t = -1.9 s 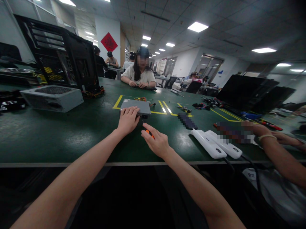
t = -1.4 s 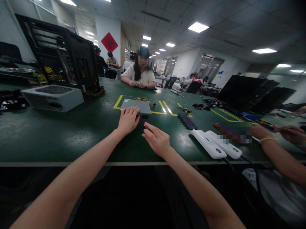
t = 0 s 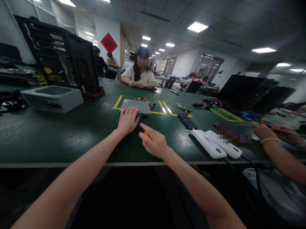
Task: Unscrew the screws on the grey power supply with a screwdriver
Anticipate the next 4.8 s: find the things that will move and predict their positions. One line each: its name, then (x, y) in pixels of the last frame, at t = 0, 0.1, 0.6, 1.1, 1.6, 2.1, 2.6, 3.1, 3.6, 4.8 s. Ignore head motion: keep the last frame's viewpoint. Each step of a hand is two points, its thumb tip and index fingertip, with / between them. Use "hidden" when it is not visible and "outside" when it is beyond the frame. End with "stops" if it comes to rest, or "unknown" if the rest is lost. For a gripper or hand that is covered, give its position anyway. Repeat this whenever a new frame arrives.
orange and black screwdriver: (146, 132) (147, 130) (147, 128) (146, 129) (147, 129) (147, 127) stops
right hand: (143, 138)/(140, 135) (145, 136)/(141, 132) (145, 135)/(142, 131) (145, 136)/(142, 132) (146, 135)/(142, 132) (145, 132)/(141, 127) (143, 133)/(142, 127) (143, 134)/(141, 131) stops

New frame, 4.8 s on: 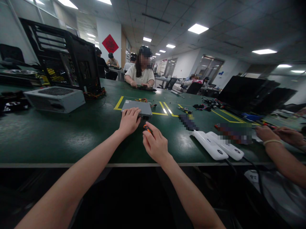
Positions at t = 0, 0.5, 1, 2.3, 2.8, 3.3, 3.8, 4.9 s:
right hand: (145, 136)/(142, 133) (147, 136)/(144, 130) (147, 135)/(145, 128) (142, 140)/(139, 132) (138, 141)/(142, 135) (142, 141)/(137, 135) (143, 141)/(138, 133) (140, 142)/(140, 135)

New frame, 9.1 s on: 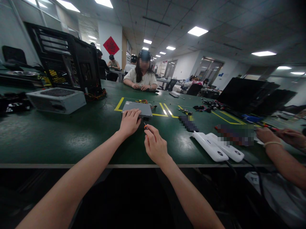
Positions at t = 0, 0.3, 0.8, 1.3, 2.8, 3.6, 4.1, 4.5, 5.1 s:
right hand: (147, 137)/(145, 130) (147, 137)/(145, 130) (147, 136)/(145, 129) (147, 137)/(145, 130) (148, 136)/(150, 132) stops

